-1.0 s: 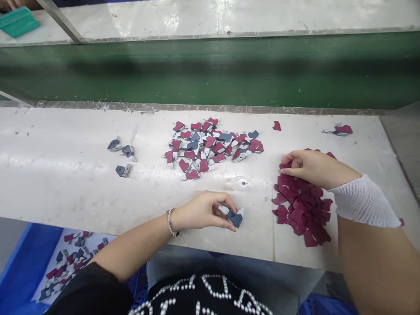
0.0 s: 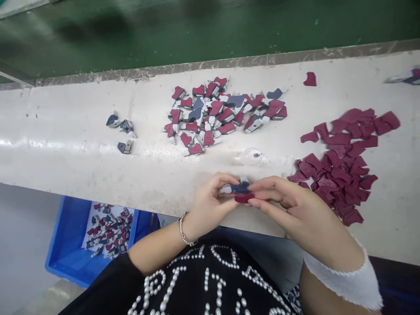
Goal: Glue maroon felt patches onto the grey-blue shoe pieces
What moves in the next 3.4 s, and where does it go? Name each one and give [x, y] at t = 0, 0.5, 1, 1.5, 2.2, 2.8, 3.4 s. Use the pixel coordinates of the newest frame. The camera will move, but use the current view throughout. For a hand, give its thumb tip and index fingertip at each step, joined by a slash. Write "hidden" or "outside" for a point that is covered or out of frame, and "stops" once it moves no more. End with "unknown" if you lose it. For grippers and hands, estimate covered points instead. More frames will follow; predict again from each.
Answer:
grey-blue shoe piece: [239, 187] [240, 188] [241, 189] [243, 196] [243, 196] [244, 199] [248, 211]
left hand: [247, 199]/[239, 185] [245, 200]/[244, 185] [247, 203]/[246, 188] [248, 211]/[248, 196] [249, 212]/[247, 194] [247, 213]/[247, 194] [253, 225]/[238, 217]
right hand: [249, 199]/[246, 193] [248, 192]/[253, 193] [249, 193]/[249, 182] [251, 194]/[249, 194] [252, 204]/[248, 189] [252, 204]/[246, 199] [253, 224]/[236, 204]

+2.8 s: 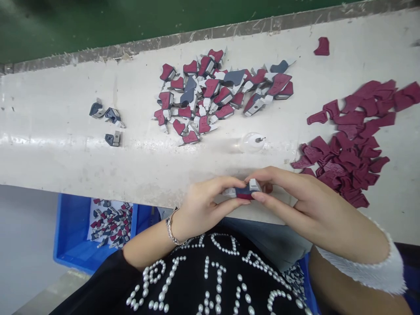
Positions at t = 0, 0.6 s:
grey-blue shoe piece: [244, 190] [248, 202]
left hand: [247, 204]/[247, 184] [254, 218]/[238, 209]
right hand: [253, 196]/[246, 190] [254, 217]/[235, 196]

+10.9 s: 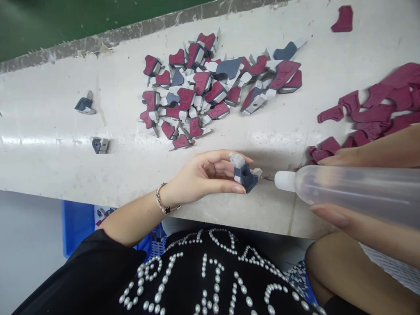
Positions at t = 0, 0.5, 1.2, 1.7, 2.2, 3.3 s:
clear plastic glue bottle: hidden hidden [292, 159] [242, 158] stops
grey-blue shoe piece: [245, 175] [247, 179] [243, 210] [240, 208] [246, 209] [235, 194]
maroon felt patch: hidden hidden hidden hidden [314, 149] [239, 200]
left hand: [246, 194]/[251, 164] [247, 198]/[256, 170] [246, 232]/[245, 204] [246, 230]/[245, 205] [254, 233]/[248, 206] [246, 217]/[242, 180]

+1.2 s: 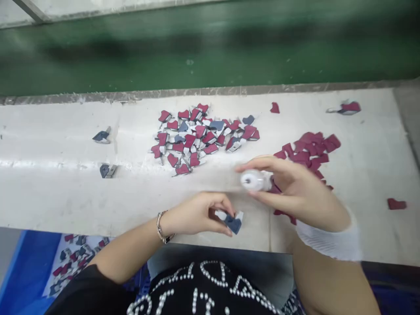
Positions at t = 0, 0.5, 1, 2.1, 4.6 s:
clear plastic glue bottle: [256, 181] [229, 181] stops
grey-blue shoe piece: [232, 222] [232, 220] [235, 220] [227, 209] [235, 232]
maroon felt patch: hidden hidden [274, 177] [229, 214] [239, 249]
left hand: [235, 239]/[233, 218] [235, 238]/[233, 219] [241, 239]/[236, 220] [235, 228]/[230, 199] unknown
right hand: [249, 190]/[244, 170] [271, 184]/[276, 179] [274, 181]/[284, 185] [233, 213]/[239, 219] [246, 266]/[247, 243]

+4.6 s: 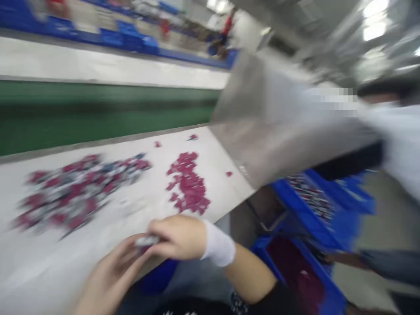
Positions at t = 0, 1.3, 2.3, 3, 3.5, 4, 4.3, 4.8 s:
clear plastic glue bottle: [128, 207] [128, 207] [128, 207] [142, 194] [158, 187] [152, 197] [146, 197] [145, 197]
grey-blue shoe piece: [147, 242] [153, 253] [63, 247] outside stops
maroon felt patch: [145, 249] [147, 261] [61, 247] [20, 240] outside stops
grey-blue shoe piece: outside outside outside outside [118, 210] [124, 218] stops
right hand: [147, 256]/[150, 240] [137, 267]/[154, 256] [135, 232]/[146, 219] [132, 198]/[142, 190] [151, 198]/[151, 186] [140, 216]/[144, 197] [132, 213]/[137, 200] [131, 211]/[138, 200]

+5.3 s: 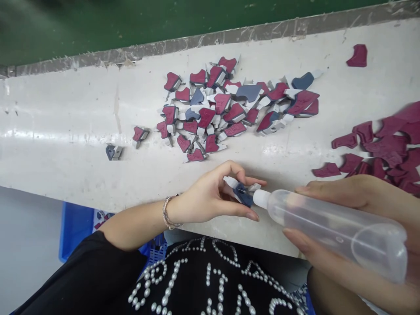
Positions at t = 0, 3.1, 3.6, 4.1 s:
clear plastic glue bottle: [335, 227] [346, 224] [358, 214] [370, 203]
left hand: [258, 214]/[246, 187] [256, 226]/[245, 186] [256, 229]/[246, 190] [255, 222]/[241, 183]
right hand: [287, 230]/[302, 208] [301, 219]/[305, 205] unknown

